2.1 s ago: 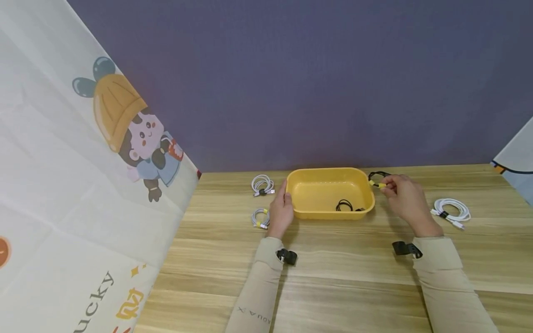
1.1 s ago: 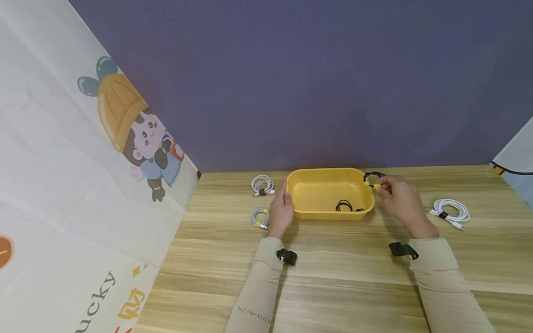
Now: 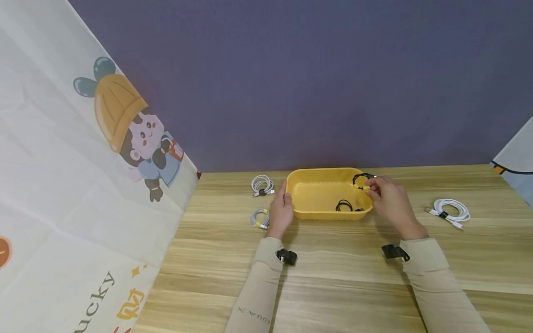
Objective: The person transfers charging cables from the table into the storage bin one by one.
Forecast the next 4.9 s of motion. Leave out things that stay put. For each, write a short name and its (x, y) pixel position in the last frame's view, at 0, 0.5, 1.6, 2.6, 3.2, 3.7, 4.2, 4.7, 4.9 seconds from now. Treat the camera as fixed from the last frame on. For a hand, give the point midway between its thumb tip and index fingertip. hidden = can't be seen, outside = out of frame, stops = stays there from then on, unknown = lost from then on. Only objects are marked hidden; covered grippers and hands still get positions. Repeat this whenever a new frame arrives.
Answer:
black coiled cable with yellow tie: (363, 181) (359, 177) (355, 164) (349, 168) (346, 169) stops
right hand: (371, 189) (367, 185) (364, 171) (357, 174) (354, 173) (353, 174) stops

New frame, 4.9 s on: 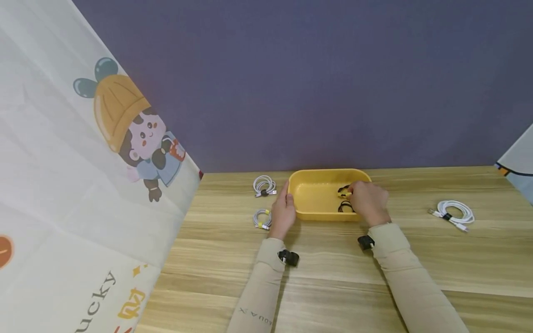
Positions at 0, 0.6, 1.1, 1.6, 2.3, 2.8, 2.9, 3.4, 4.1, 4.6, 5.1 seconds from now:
right hand: (351, 194) (353, 195) (356, 198) (358, 200) (360, 192) (355, 188) (355, 188) (358, 186) (365, 184) (381, 180) (402, 179)

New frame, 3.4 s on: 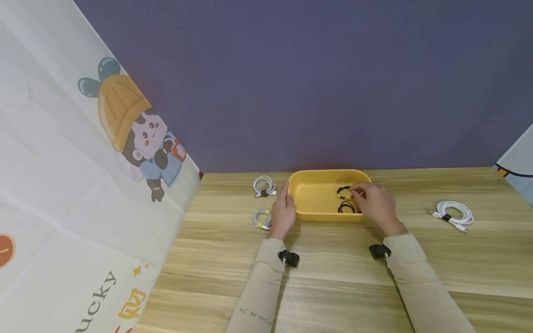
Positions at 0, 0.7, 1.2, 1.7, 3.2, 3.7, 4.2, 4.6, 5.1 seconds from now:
right hand: (355, 191) (362, 190) (378, 186) (400, 185) (463, 209) (456, 214) (452, 218) stops

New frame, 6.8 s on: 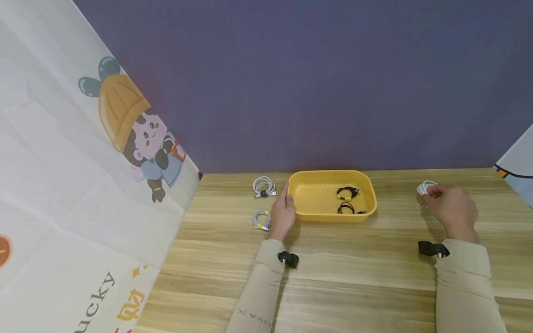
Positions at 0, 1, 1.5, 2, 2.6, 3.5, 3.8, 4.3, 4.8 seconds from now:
large white coiled cable with black strap: (431, 191) (422, 186) (419, 184) (417, 182) (415, 181) (410, 179) (409, 178) (405, 178) (401, 178)
right hand: (434, 197) (425, 192) (423, 190) (420, 188) (417, 188) (412, 185) (410, 185) (407, 185) (404, 184)

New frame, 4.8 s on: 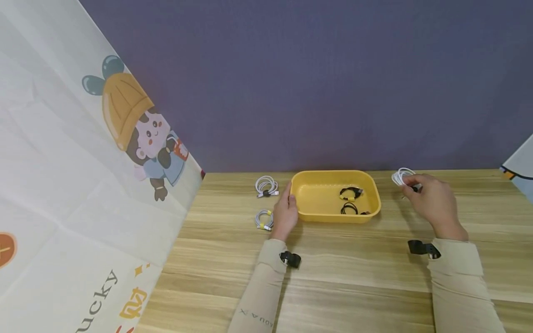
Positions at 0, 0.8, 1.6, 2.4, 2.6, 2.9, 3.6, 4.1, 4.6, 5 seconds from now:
large white coiled cable with black strap: (406, 179) (401, 178) (394, 179) (388, 180) (387, 179) (385, 179) (378, 181) (372, 172) (368, 153) (362, 156)
right hand: (409, 185) (403, 185) (397, 186) (391, 186) (390, 186) (387, 187) (381, 188) (374, 179) (372, 162) (366, 164)

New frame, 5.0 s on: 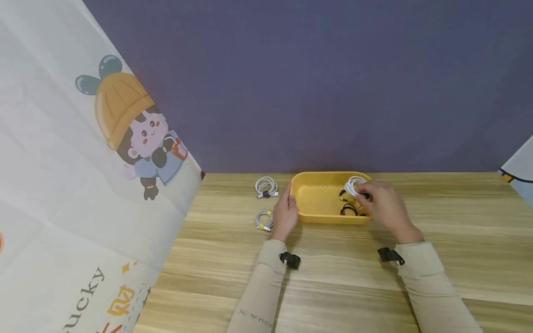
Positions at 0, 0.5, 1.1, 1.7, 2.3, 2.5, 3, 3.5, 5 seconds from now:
large white coiled cable with black strap: (357, 187) (348, 197) (341, 200) (331, 216) (326, 221) (325, 221) (322, 223) (319, 223) (310, 231)
left hand: (293, 188) (290, 193) (290, 193) (285, 203) unknown
right hand: (359, 196) (349, 206) (342, 209) (332, 226) (326, 231) (325, 232) (321, 233) (318, 232) (311, 240)

